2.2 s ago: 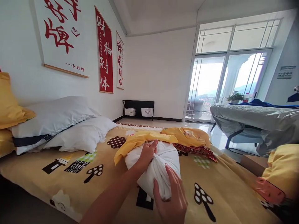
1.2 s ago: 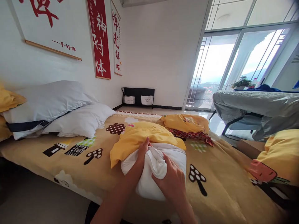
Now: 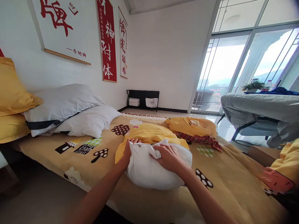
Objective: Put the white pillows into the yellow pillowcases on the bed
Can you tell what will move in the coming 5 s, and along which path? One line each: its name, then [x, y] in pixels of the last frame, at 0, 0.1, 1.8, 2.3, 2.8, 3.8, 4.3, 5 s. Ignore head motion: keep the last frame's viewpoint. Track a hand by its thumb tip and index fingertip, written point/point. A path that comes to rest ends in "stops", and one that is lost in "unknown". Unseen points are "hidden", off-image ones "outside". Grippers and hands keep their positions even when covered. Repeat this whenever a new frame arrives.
white pillow: [156, 167] [157, 164] hidden [155, 156] [155, 154] [160, 146] [160, 145] [157, 144]
yellow pillowcase with cartoon print: [149, 134] [150, 132] [150, 128] [147, 128] [146, 130] [140, 127] [140, 125] [138, 125]
left hand: [141, 143]/[140, 142] [135, 142]/[138, 143] [142, 132]/[138, 134] [134, 138]/[136, 139] [121, 151]/[122, 150] [131, 145]/[135, 141] [134, 137]/[134, 141] [131, 144]/[131, 145]

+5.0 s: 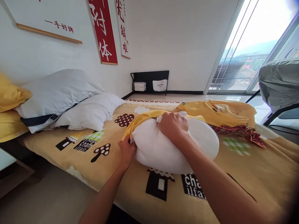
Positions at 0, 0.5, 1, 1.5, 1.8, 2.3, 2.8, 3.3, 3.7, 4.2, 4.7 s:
white pillow: [171, 146] [171, 146] [172, 157] [173, 168] [169, 164] [169, 166] [169, 174] [161, 193] [155, 188] [146, 175] [144, 164]
yellow pillowcase with cartoon print: [143, 118] [150, 116] [158, 120] [156, 124] [156, 125] [153, 125] [153, 127] [150, 132] [149, 128] [151, 123] [149, 119]
left hand: [135, 142]/[134, 144] [131, 136]/[133, 136] [137, 138]/[137, 138] [135, 140]/[137, 138] [137, 144]/[136, 142] [144, 140]/[142, 139] [136, 151]/[140, 154] [150, 151]/[151, 146] [138, 143]/[141, 144] [127, 142]/[126, 140] [118, 140]/[118, 139]
right hand: [162, 121]/[163, 122] [165, 125]/[165, 126] [157, 133]/[164, 131] [167, 149]/[171, 150] [164, 145]/[163, 146] [159, 146]/[162, 144] [197, 169]/[200, 143] [173, 196]/[159, 167] [153, 178]/[139, 163] [140, 159]/[133, 155] unknown

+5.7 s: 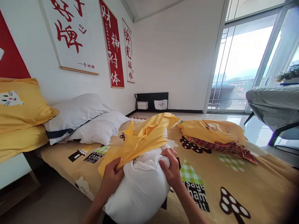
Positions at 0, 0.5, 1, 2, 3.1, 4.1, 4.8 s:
white pillow: [141, 184] [158, 189] [151, 180] [146, 171] [158, 183] [157, 187] [165, 206]
yellow pillowcase with cartoon print: [144, 138] [187, 144] [182, 139] [173, 129] [185, 141] [184, 142] [194, 157]
left hand: [122, 168]/[123, 162] [141, 160]/[144, 159] unknown
right hand: [162, 159]/[163, 161] [174, 170]/[183, 191] [145, 172]/[141, 158] [144, 139]/[139, 134] [135, 187]/[137, 166] [137, 186]/[140, 171] [140, 212]/[144, 184]

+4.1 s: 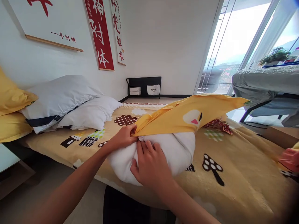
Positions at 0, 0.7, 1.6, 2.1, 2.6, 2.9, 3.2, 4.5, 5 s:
white pillow: [154, 157] [163, 169] [157, 157] [168, 162] [161, 151] [169, 156] [177, 158] [150, 142] [147, 132]
yellow pillowcase with cartoon print: [180, 116] [189, 128] [175, 118] [184, 125] [176, 116] [183, 121] [184, 121] [163, 106] [174, 91]
left hand: [137, 138]/[133, 135] [137, 148]/[134, 147] [126, 151]/[127, 145] [135, 142]/[130, 143] [123, 148]/[124, 143] [131, 143]/[129, 145] [132, 140]/[135, 145] [121, 143]/[124, 140] [117, 127]/[119, 129]
right hand: [136, 158]/[138, 146] [140, 177]/[143, 154] [135, 159]/[137, 142] [139, 163]/[140, 149] [132, 157]/[129, 143] [144, 171]/[136, 161] [144, 170]/[143, 154] [184, 122]/[186, 121] [189, 114]/[189, 118]

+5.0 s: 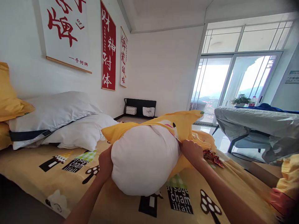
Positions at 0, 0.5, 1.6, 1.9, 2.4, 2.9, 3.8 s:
white pillow: [145, 159] [161, 175] [152, 176] [154, 178] [157, 178] [158, 181] [154, 189]
yellow pillowcase with cartoon print: [171, 122] [210, 200] [197, 175] [199, 176] [205, 169] [210, 169] [206, 164]
left hand: [115, 151]/[116, 153] [130, 150]/[130, 152] [123, 154]/[124, 155] [126, 151]/[127, 151] [123, 152]/[126, 151] [122, 152]/[126, 151] [130, 147]/[132, 145]
right hand: [184, 144]/[184, 148] [214, 172]/[213, 177] [135, 172]/[136, 171] [134, 177]/[136, 174] [130, 192]/[133, 183] [127, 198]/[129, 186] [147, 173]/[144, 159]

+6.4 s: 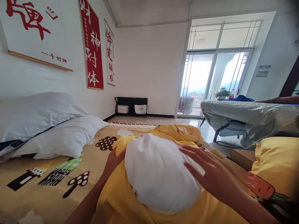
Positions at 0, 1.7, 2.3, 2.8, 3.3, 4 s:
white pillow: [161, 173] [162, 177] [152, 172] [153, 146] [155, 180] [132, 207]
yellow pillowcase with cartoon print: [187, 215] [180, 149] [166, 201] [167, 116] [164, 152] [173, 174]
left hand: [129, 148]/[127, 147] [127, 172]/[116, 181] [113, 165]/[115, 165] [107, 128]/[107, 128] [114, 166]/[118, 167] [109, 140]/[114, 138]
right hand: [188, 165]/[181, 153] [135, 195]/[124, 186] [173, 148]/[172, 151] [191, 119]/[187, 114] [187, 158]/[177, 145] [171, 143]/[176, 152]

